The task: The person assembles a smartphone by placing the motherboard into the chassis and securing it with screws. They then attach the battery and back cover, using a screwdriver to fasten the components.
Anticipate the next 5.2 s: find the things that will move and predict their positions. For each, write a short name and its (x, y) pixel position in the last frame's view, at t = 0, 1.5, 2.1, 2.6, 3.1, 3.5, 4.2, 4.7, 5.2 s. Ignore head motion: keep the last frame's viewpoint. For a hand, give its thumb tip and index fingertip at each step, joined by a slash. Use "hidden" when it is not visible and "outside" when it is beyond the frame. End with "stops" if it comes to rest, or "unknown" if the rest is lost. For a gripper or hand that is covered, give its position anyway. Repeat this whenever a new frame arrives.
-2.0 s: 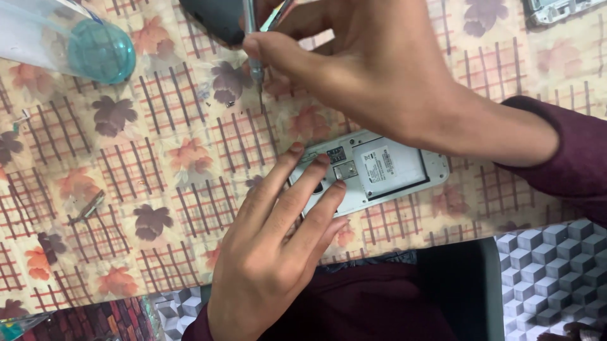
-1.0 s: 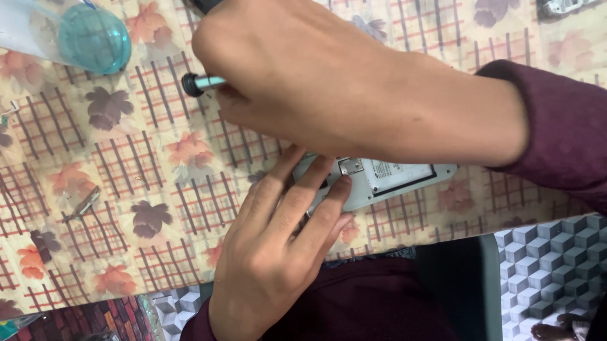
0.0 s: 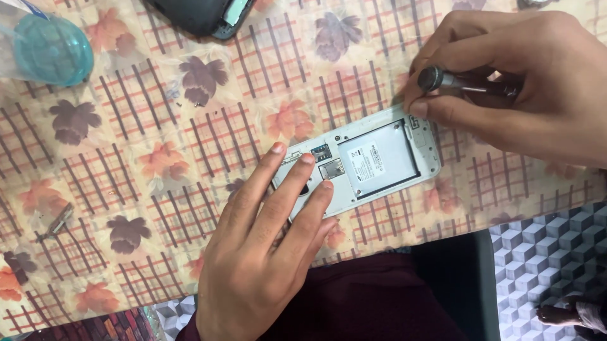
silver precision screwdriver: (469, 84) (516, 105) (492, 136) (480, 136) (512, 112) (533, 95) (525, 94) (511, 91) (517, 74)
right hand: (423, 109)/(408, 101) (445, 112)/(442, 98) (478, 120)/(432, 110) (476, 121)/(430, 115) (461, 112)/(438, 93) (528, 136)/(518, 99) (532, 153)/(524, 87) (530, 152)/(521, 77) (533, 158)/(521, 78)

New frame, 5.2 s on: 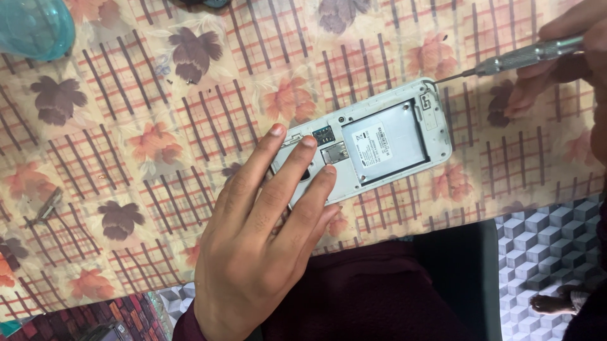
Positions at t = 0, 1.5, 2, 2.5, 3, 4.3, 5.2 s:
white smartphone with open back: (361, 145) (381, 149) (378, 143) (368, 127) (256, 154) (326, 153) (334, 154)
silver precision screwdriver: (531, 56) (511, 75) (514, 86) (536, 68) hidden (447, 85) (419, 113)
left hand: (338, 213)/(328, 175) (414, 124)/(411, 80) (330, 105)/(351, 81) (324, 69)/(370, 28) (259, 92)/(262, 62) (274, 211)/(235, 145) (289, 217)/(245, 146)
right hand: (543, 145)/(536, 60) (533, 99)/(518, 60) (526, 119)/(504, 75) (555, 147)/(539, 115) (471, 128)/(462, 97) (410, 109)/(413, 84) (417, 122)/(414, 97)

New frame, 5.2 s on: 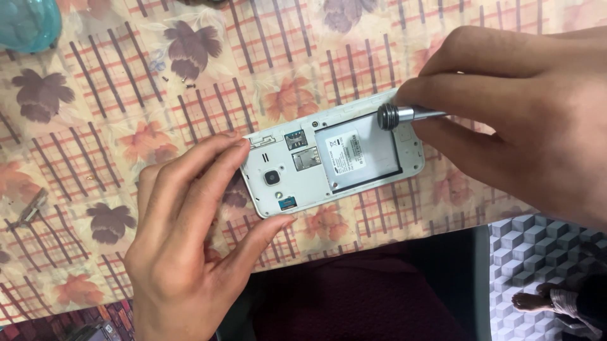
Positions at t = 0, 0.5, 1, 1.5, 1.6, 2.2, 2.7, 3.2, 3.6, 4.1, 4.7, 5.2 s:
silver precision screwdriver: (417, 115) (422, 101) (456, 154) (520, 65) (535, 44) (434, 230) (464, 221) (556, 162) (478, 47) (523, 39) (502, 38) (443, 93)
left hand: (285, 218)/(240, 145) (287, 217)/(244, 146) (288, 218)/(247, 148) (289, 221)/(248, 152) (289, 220)/(248, 152) (290, 227)/(258, 168) (286, 224)/(259, 167) (279, 218)/(251, 161) (284, 213)/(248, 148) (285, 216)/(251, 150) stops
right hand: (415, 123)/(413, 98) (409, 106)/(388, 83) (451, 165)/(429, 122) (504, 78)/(483, 51) (512, 56)/(490, 38) (398, 275)/(377, 173) (438, 222)/(438, 228) (513, 176)/(513, 147) (496, 53)/(468, 29) (448, 91)/(445, 58) (447, 99)/(472, 49) (427, 118)/(401, 49)

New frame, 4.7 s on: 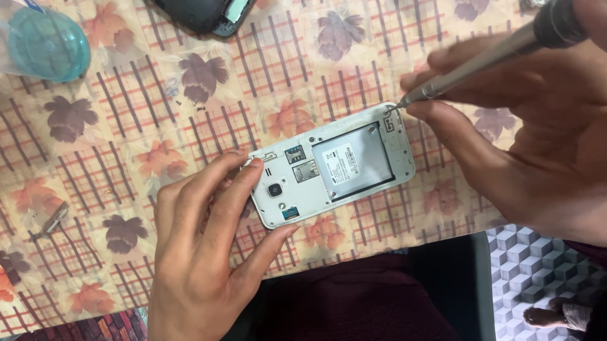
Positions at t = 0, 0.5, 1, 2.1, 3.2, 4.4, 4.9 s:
white smartphone with open back: (331, 166) (331, 165) (327, 162) (335, 124) (337, 144) (333, 131) (343, 128)
silver precision screwdriver: (484, 61) (430, 111) (438, 87) (410, 57) (440, 101) (420, 32) outside
left hand: (288, 230)/(255, 166) (288, 228)/(256, 164) (286, 222)/(251, 162) (318, 175)/(328, 110) (319, 199)/(326, 136) (314, 185)/(321, 125) (326, 182)/(334, 130)
right hand: (438, 116)/(456, 71) (419, 133)/(388, 73) (422, 127)/(451, 53) (406, 89)/(419, 25) (416, 113)/(391, 109) (415, 80)/outside (405, 9)/outside

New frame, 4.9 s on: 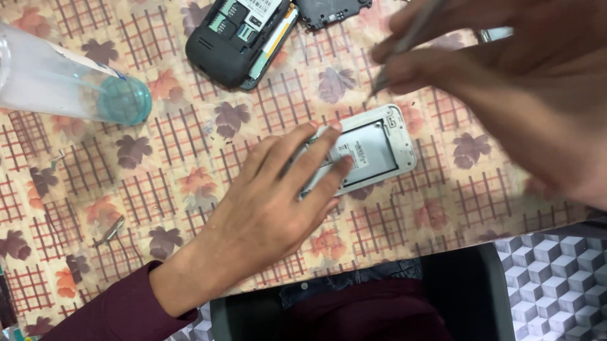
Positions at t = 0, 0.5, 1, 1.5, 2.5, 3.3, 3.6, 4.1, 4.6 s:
white smartphone with open back: (351, 155) (373, 176) (371, 189) (366, 162) (360, 156) stops
silver precision screwdriver: (406, 43) (201, 60) (213, 141) (363, 123) (437, 166) (432, 168) (429, 178) (436, 215) (578, 162)
left hand: (337, 205)/(343, 158) (337, 195)/(359, 172) (341, 204)/(361, 186) (346, 204)/(348, 160) (351, 213)/(350, 157) (352, 211)/(352, 157) (352, 212)/(353, 158) (350, 214)/(350, 159) (351, 215)/(352, 164)
right hand: (391, 60)/(386, 42) (246, 94)/(218, 22) (271, 118)/(264, 118) (339, 146)/(341, 121) (442, 176)/(440, 152) (453, 166)/(434, 145) (466, 191)/(446, 163) (462, 197)/(442, 166) (502, 93)/(491, 78)

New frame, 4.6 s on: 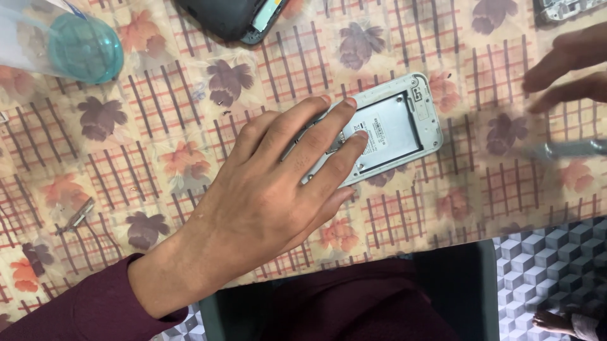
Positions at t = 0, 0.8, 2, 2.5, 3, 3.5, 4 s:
silver precision screwdriver: (574, 149) (537, 137) (525, 162) (518, 140) (531, 167) (499, 178) (527, 157)
left hand: (350, 197)/(357, 143) (349, 200)/(354, 146) (349, 201)/(352, 147) (345, 201)/(350, 148) stops
right hand: (508, 73)/(497, 55) (507, 155)/(475, 143) (469, 174)/(458, 140) (479, 166)/(477, 134) (477, 162)/(461, 139) (459, 183)/(451, 151) (491, 171)/(478, 148)

